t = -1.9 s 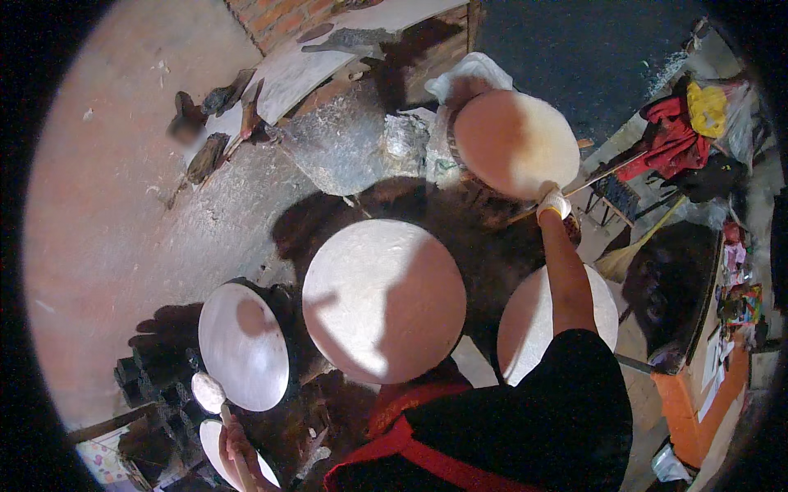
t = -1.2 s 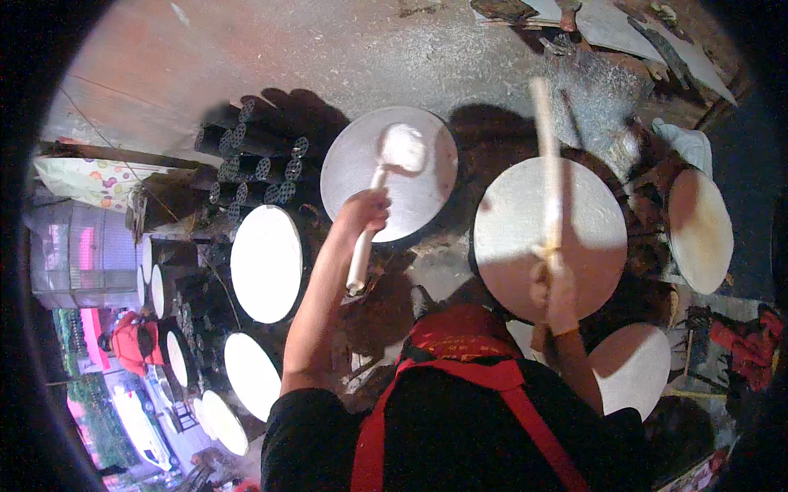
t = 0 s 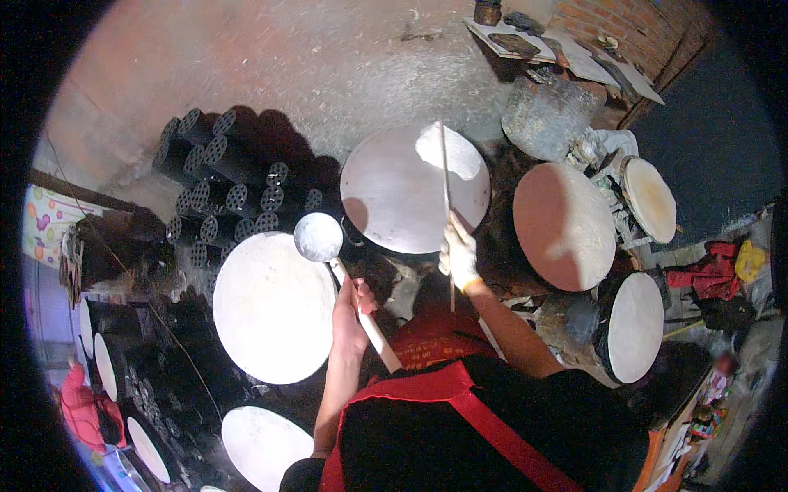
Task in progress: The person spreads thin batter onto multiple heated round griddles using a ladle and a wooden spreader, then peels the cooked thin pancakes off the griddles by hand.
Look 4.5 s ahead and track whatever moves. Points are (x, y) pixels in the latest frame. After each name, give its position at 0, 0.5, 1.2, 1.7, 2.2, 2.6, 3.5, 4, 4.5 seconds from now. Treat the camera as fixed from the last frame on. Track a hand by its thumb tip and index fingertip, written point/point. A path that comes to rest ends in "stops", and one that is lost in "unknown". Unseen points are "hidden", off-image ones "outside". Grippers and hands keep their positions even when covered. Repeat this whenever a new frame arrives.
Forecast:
metal ladle with white handle: (341, 273) (342, 303) (370, 332) (387, 351) (387, 352) (367, 342) (349, 408) (375, 380) (407, 350)
long flat wooden spreader: (447, 209) (435, 193) (424, 191) (429, 192) (452, 217) (454, 255) (447, 246) (472, 237) (479, 207)
left hand: (350, 276)/(359, 284) (364, 303)/(371, 310) (386, 326)/(390, 318) (408, 339)/(408, 336) (409, 345)/(410, 341) (389, 348)/(391, 341) (371, 412)/(372, 404) (398, 385)/(397, 376) (430, 354)/(426, 345)
right hand: (450, 228)/(450, 215) (447, 215)/(442, 203) (471, 206)/(455, 199) (483, 191)/(465, 188) (512, 215)/(495, 210) (515, 286)/(505, 272) (454, 262)/(451, 249) (486, 261)/(478, 249) (496, 225)/(485, 218)

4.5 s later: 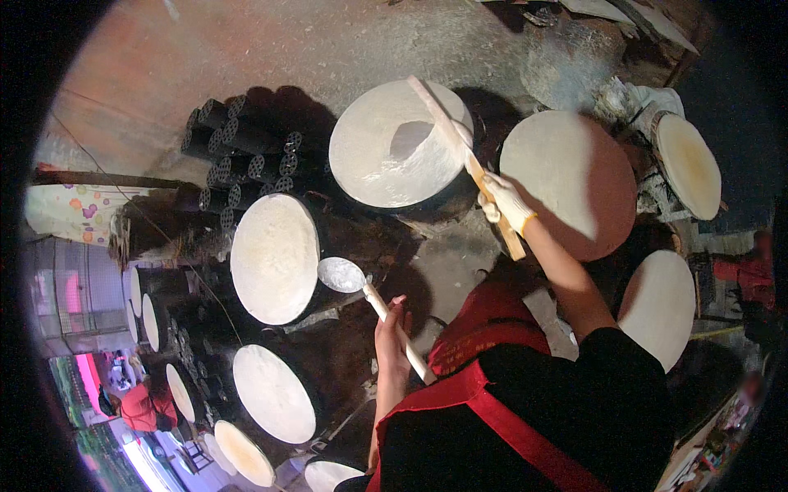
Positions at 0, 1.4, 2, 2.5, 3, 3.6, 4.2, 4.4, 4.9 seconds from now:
metal ladle with white handle: (376, 301) (383, 279) (382, 195) (359, 268) (336, 386) (312, 427) (279, 405) (280, 404) (288, 409)
long flat wooden spreader: (469, 160) (449, 164) (423, 204) (471, 171) (306, 280) (284, 341) (214, 260) (201, 278) (157, 377)
left hand: (396, 308)/(397, 299) (398, 289)/(400, 288) (391, 190)/(393, 192) (370, 277)/(375, 277) (343, 384)/(347, 384) (319, 425)/(319, 420) (285, 407)/(285, 401) (286, 408)/(286, 399) (293, 411)/(294, 402)
right hand: (487, 179)/(479, 172) (469, 192)/(467, 177) (458, 237)/(449, 224) (493, 203)/(490, 182) (350, 289)/(348, 281) (299, 307)/(295, 299) (247, 266)/(254, 261) (248, 306)/(253, 301) (183, 415)/(189, 426)

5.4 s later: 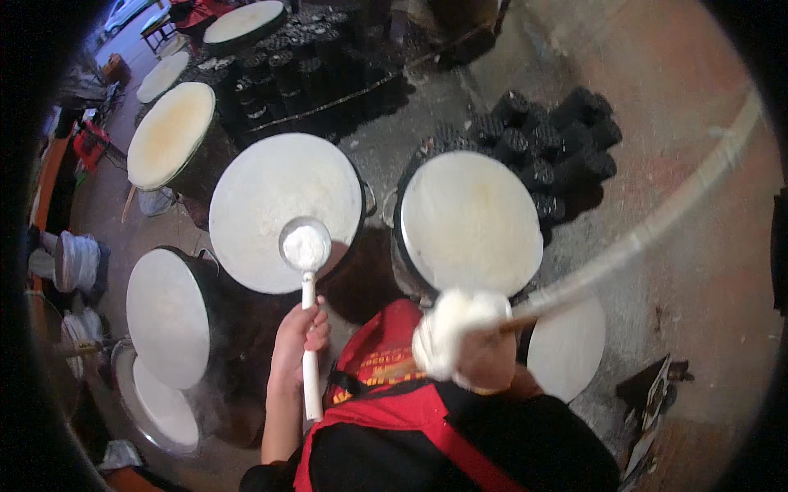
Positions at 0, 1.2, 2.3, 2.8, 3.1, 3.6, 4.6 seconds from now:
metal ladle with white handle: (308, 292) (310, 290) (296, 295) (288, 292) (287, 296) (250, 340) (237, 391)
long flat wooden spreader: (585, 280) (523, 449) (280, 318) (289, 320) (298, 326) (264, 364) (256, 395)
thin round pancake: (470, 226) (470, 226) (470, 226) (492, 227) (603, 239) (404, 188) (266, 107)
left hand: (314, 307)/(321, 300) (316, 308)/(324, 300) (304, 309)/(310, 305) (292, 304)/(302, 301) (281, 310)/(297, 306) (257, 353)/(266, 342) (241, 402)/(246, 387)
right hand: (476, 368)/(454, 360) outside (392, 249)/(414, 211) (503, 220)/(496, 216) (644, 253)/(640, 243) (416, 154)/(411, 129) (312, 118)/(310, 123)

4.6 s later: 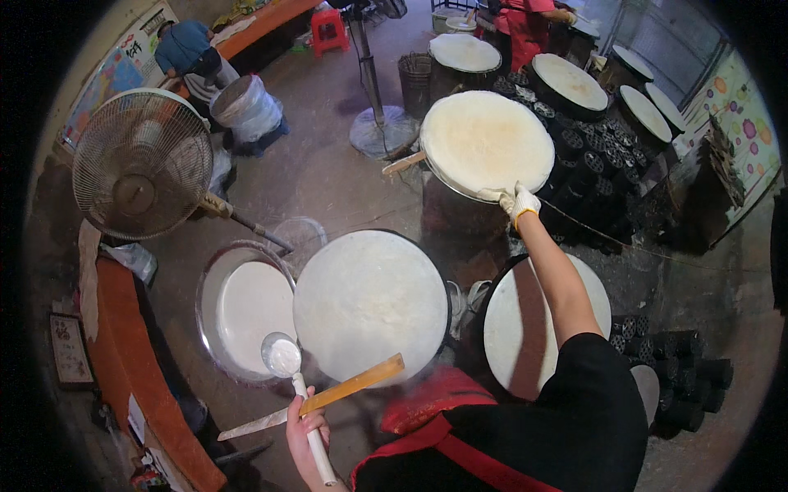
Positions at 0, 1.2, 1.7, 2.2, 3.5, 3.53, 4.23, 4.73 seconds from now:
metal ladle with white handle: (299, 387) (280, 323) (198, 316) (94, 316) (600, 454) (613, 449) (635, 411) (586, 385)
long flat wooden spreader: (314, 402) (278, 316) (248, 324) (169, 286) (593, 471) (605, 472) (579, 449) (587, 426)
thin round pancake: (488, 145) (400, 149) stops
left hand: (295, 397)/(310, 390) (285, 324)/(287, 326) (197, 321)/(203, 319) (98, 323)/(107, 321) (581, 467)/(585, 454) (583, 464)/(592, 449) (603, 413)/(606, 413) (565, 401)/(562, 392)
right hand: (521, 182)/(516, 185) (308, 338)/(297, 320) (314, 363)/(290, 342) (262, 342)/(226, 330) outside outside (556, 461)/(569, 453) (567, 432)/(580, 428)

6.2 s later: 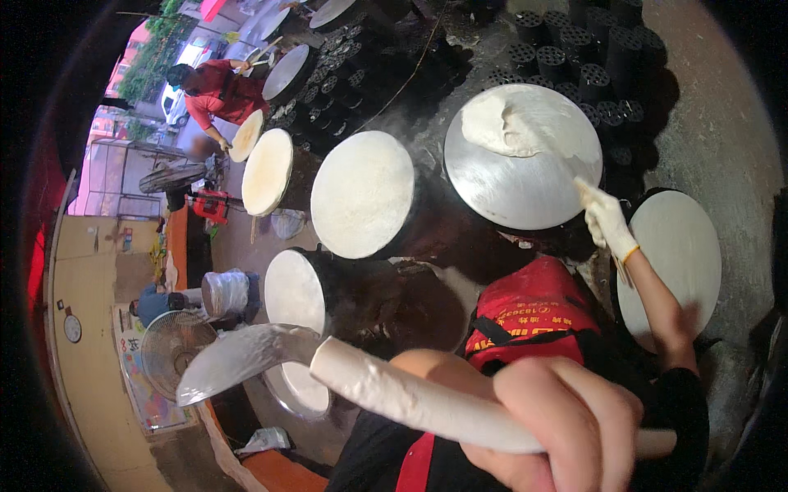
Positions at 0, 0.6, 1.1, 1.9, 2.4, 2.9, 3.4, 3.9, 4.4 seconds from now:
metal ladle with white handle: (369, 381) (401, 287) (419, 297) (382, 294) (361, 314) (387, 302) (430, 290) (441, 284) (452, 281)
long flat wooden spreader: (569, 175) (559, 148) (537, 186) (486, 222) (482, 220) (504, 232) (551, 230) (547, 193) (587, 214)
left hand: (506, 482)/(566, 486) (429, 283)/(429, 287) (442, 299)/(445, 307) (399, 307)/(401, 309) (375, 326)/(380, 323) (403, 316)/(406, 317) (449, 307)/(451, 306) (453, 296)/(465, 304) (459, 295)/(458, 299)
right hand: (585, 197)/(576, 181) (582, 178)/(572, 166) (582, 208)/(569, 200) (488, 247)/(482, 235) (479, 234)/(487, 221) (504, 256)/(508, 242) (561, 266)/(559, 251) (566, 221)/(562, 204) (571, 244)/(574, 228)

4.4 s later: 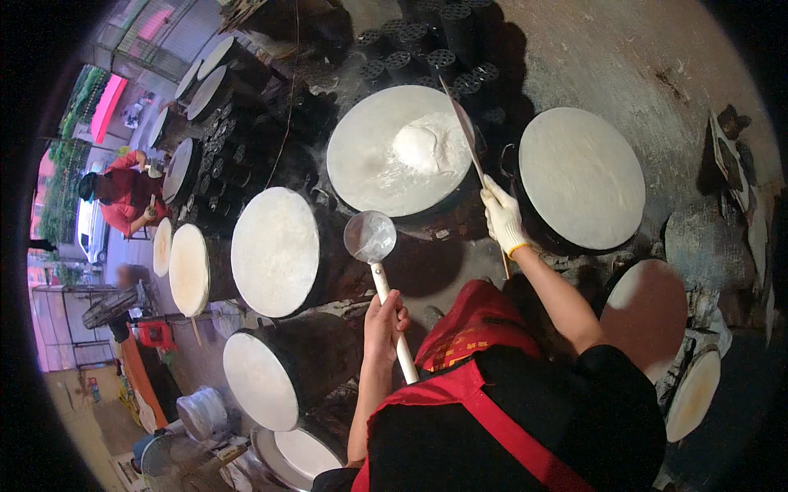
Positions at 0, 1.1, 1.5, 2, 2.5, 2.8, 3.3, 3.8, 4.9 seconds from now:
metal ladle with white handle: (380, 280) (387, 208) (362, 275) (402, 312) (485, 363) (514, 380) (592, 372) (634, 384) (685, 344)
long flat wooden spreader: (478, 166) (465, 200) (442, 230) (550, 275) (585, 322) (605, 308) hidden (664, 440) (619, 398)
thin round pancake: (644, 317) (644, 317) (644, 317) (644, 317) (644, 317) (637, 325) (720, 380) (691, 391) (702, 422)
left hand: (393, 290)/(396, 296) (396, 212)/(403, 219) (368, 281)/(367, 287) (396, 316)/(404, 321) (473, 365)/(485, 370) (504, 383)/(516, 386) (580, 377)/(586, 380) (624, 390)/(628, 396) (667, 344)/(681, 338)
right hand: (476, 198)/(473, 185) (497, 221)/(487, 208) (482, 269)/(481, 248) (542, 337)/(548, 334) (588, 357)/(604, 348) (617, 350)/(620, 353) (724, 434)/(723, 431) (665, 422)/(660, 424) (577, 417)/(595, 416)

